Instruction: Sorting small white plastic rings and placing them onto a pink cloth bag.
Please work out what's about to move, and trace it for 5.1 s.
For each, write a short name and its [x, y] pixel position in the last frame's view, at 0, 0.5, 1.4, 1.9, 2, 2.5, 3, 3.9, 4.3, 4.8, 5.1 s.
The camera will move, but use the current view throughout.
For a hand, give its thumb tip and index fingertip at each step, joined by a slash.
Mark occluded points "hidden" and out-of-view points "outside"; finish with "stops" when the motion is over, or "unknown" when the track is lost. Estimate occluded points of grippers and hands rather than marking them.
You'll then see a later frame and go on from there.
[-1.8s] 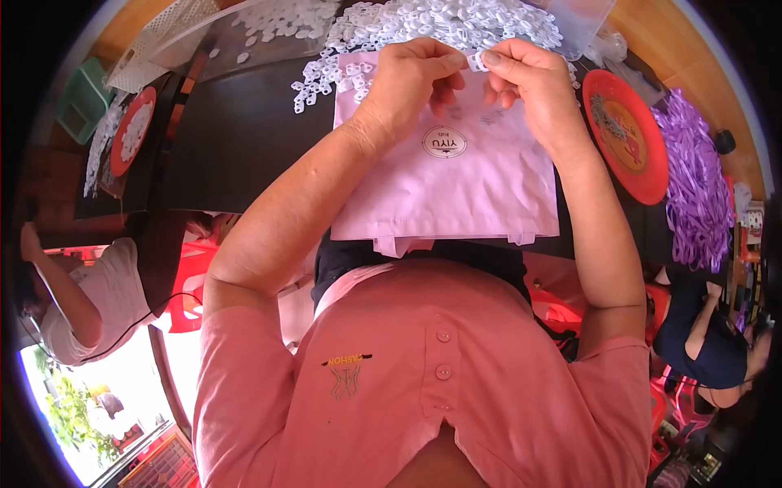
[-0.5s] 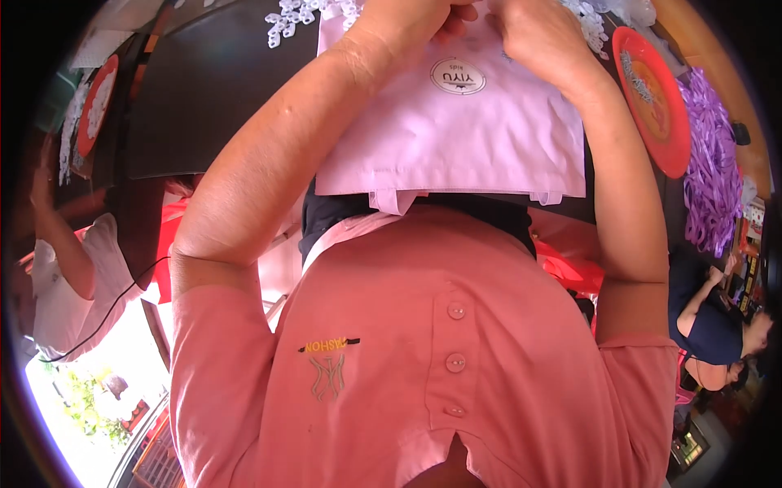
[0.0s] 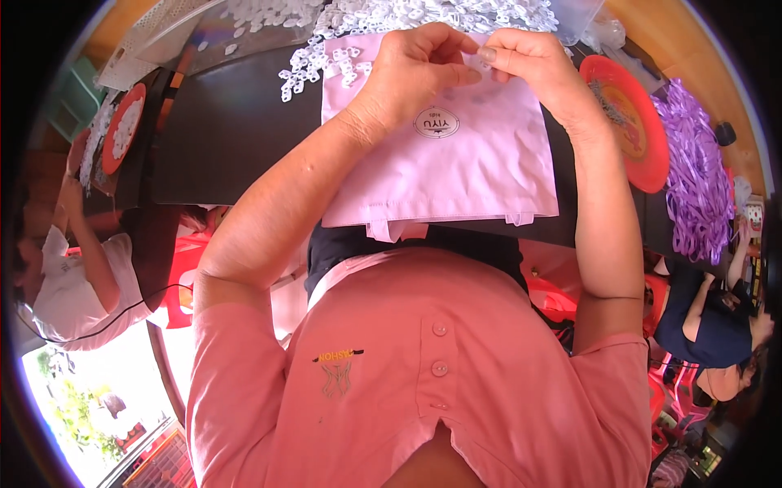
left hand: [476, 76]/[475, 54] [466, 71]/[459, 52] [369, 63]/[368, 52] [400, 73]/[398, 68] [422, 76]/[426, 71] [433, 83]/[437, 80] [449, 40]/[445, 49] [405, 70]/[404, 63] [456, 63]/[455, 48] [468, 73]/[463, 58] [457, 52]/[457, 56]
right hand: [482, 54]/[493, 70] [473, 45]/[472, 64] [472, 58]/[492, 74] [472, 56]/[489, 70] [470, 57]/[488, 70] [472, 57]/[488, 71] [465, 49]/[461, 37] [468, 48]/[467, 46] [482, 44]/[478, 40] [482, 52]/[476, 44] [473, 47]/[474, 41]

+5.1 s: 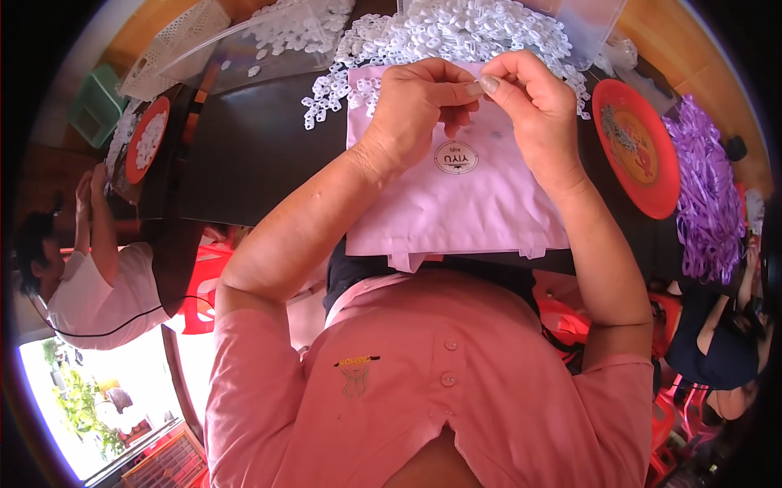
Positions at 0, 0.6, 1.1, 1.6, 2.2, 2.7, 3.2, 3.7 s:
left hand: [474, 87]/[475, 90] [462, 72]/[465, 79] [466, 74]/[469, 81] [468, 76]/[469, 82] [468, 84]/[465, 86] [467, 80]/[466, 84] [404, 46]/[407, 49] [405, 43]/[409, 46]
right hand: [489, 81]/[490, 76] [489, 78]/[486, 75] [490, 80]/[487, 76] [492, 81]/[489, 77] [478, 84]/[476, 84] [481, 86]/[476, 83] [446, 46]/[437, 38] [446, 52]/[445, 45]

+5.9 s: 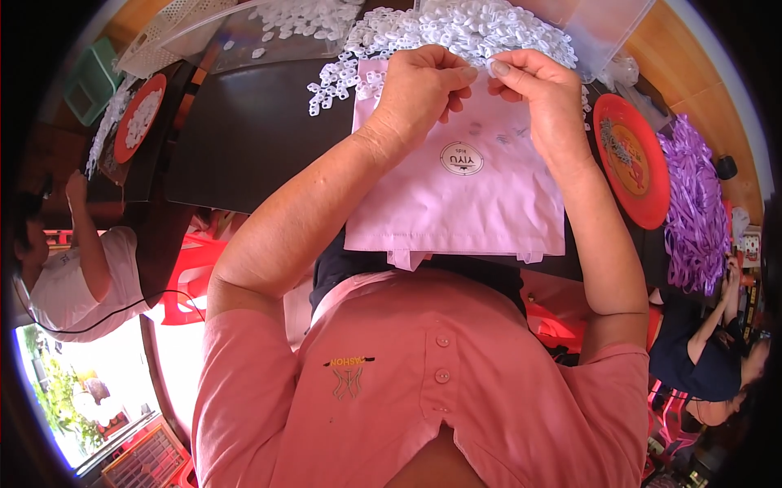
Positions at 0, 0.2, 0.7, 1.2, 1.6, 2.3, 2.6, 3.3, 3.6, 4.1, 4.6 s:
small white plastic ring: [485, 66] [484, 66] [479, 71] [483, 73] [481, 75] hidden hidden hidden hidden [492, 90] [494, 93]
left hand: [474, 72]/[469, 78] [472, 72]/[468, 77] [473, 73]/[469, 77] [479, 75]/[472, 81] [480, 80]/[471, 88] [464, 70]/[461, 73] [466, 72]/[461, 75] [463, 67]/[465, 77] [464, 75]/[464, 80] [488, 100]/[489, 82] [495, 106]/[491, 83]
right hand: [498, 65]/[491, 63] [498, 65]/[492, 64] [490, 73]/[484, 70] [493, 70]/[488, 70] [489, 73]/[485, 76] [481, 91]/[487, 89] [485, 98]/[488, 95] [478, 104]/[483, 100] [492, 104]/[489, 103] [497, 89]/[497, 102] [504, 84]/[502, 102]

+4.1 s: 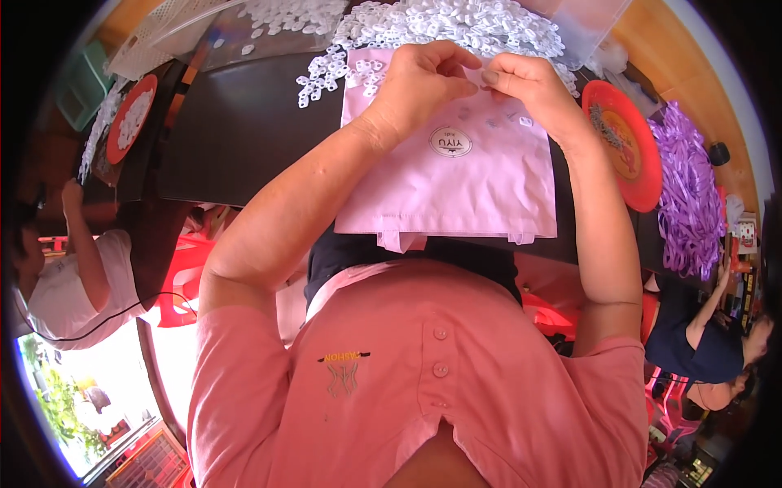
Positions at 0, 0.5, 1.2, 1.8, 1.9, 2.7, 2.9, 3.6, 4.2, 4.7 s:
small white plastic ring: [479, 78] [481, 80] [480, 70] [478, 62] [478, 63] [458, 72] [458, 73] hidden hidden hidden
left hand: [475, 88]/[476, 70] [482, 93]/[478, 71] [489, 88]/[479, 69] [481, 77]/[469, 61] [482, 78]/[470, 61] [534, 369]/[547, 361] unknown
right hand: [484, 77]/[485, 90] [490, 71]/[490, 89] [488, 63]/[492, 86] [490, 54]/[487, 76] [488, 54]/[486, 78] [460, 66]/[471, 76] [462, 64]/[467, 68] [446, 64]/[456, 66] [440, 54]/[444, 57] [446, 67]/[448, 65]

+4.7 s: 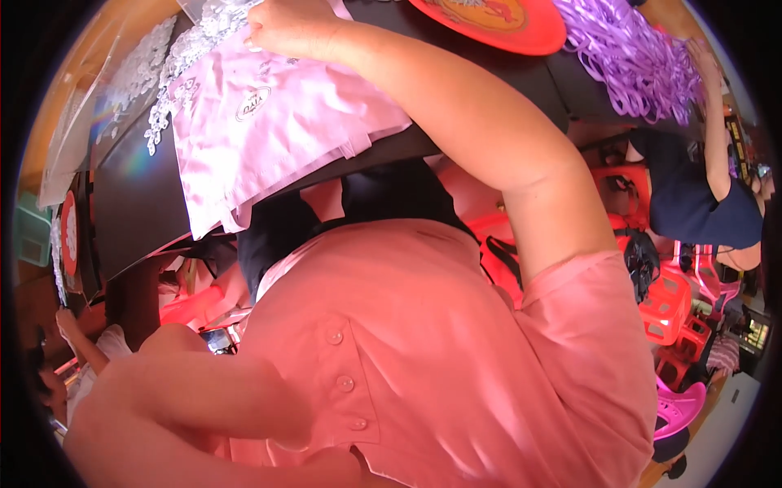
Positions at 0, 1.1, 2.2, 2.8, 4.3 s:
left hand: [334, 454]/[354, 452] [327, 464]/[346, 459] [260, 445]/[278, 434] [223, 90]/[266, 35] [255, 39]/[264, 26]
right hand: [237, 45]/[248, 41] [242, 42]/[253, 37] [240, 44]/[253, 38] [253, 36]/[262, 31] [282, 54]/[278, 50]

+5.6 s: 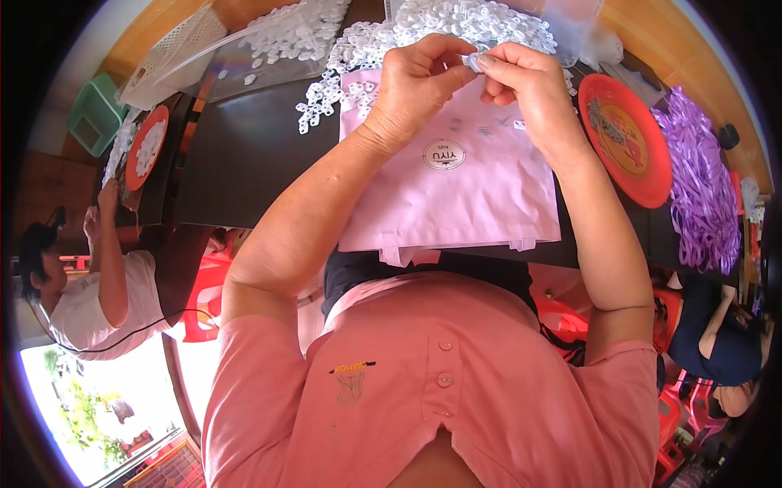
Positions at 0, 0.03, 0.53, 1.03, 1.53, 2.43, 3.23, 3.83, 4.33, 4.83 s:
small white plastic ring: [473, 61] [472, 61] [473, 64] [488, 65] [481, 61] [474, 59] [475, 54] [476, 56] [475, 57] [473, 63]
left hand: [471, 73]/[470, 56] [471, 73]/[470, 55] [470, 77]/[474, 54] [487, 79]/[480, 61] [492, 77]/[478, 59] [488, 73]/[470, 58] [489, 70]/[475, 48] [489, 71]/[469, 57] [489, 73]/[469, 54] [480, 72]/[461, 61]
right hand: [480, 59]/[477, 71] [480, 60]/[477, 71] [479, 60]/[479, 76] [496, 56]/[499, 73] [493, 56]/[490, 73] [487, 53]/[481, 68] [505, 43]/[490, 56] [493, 48]/[486, 60] [490, 52]/[483, 61] [490, 62]/[483, 60]

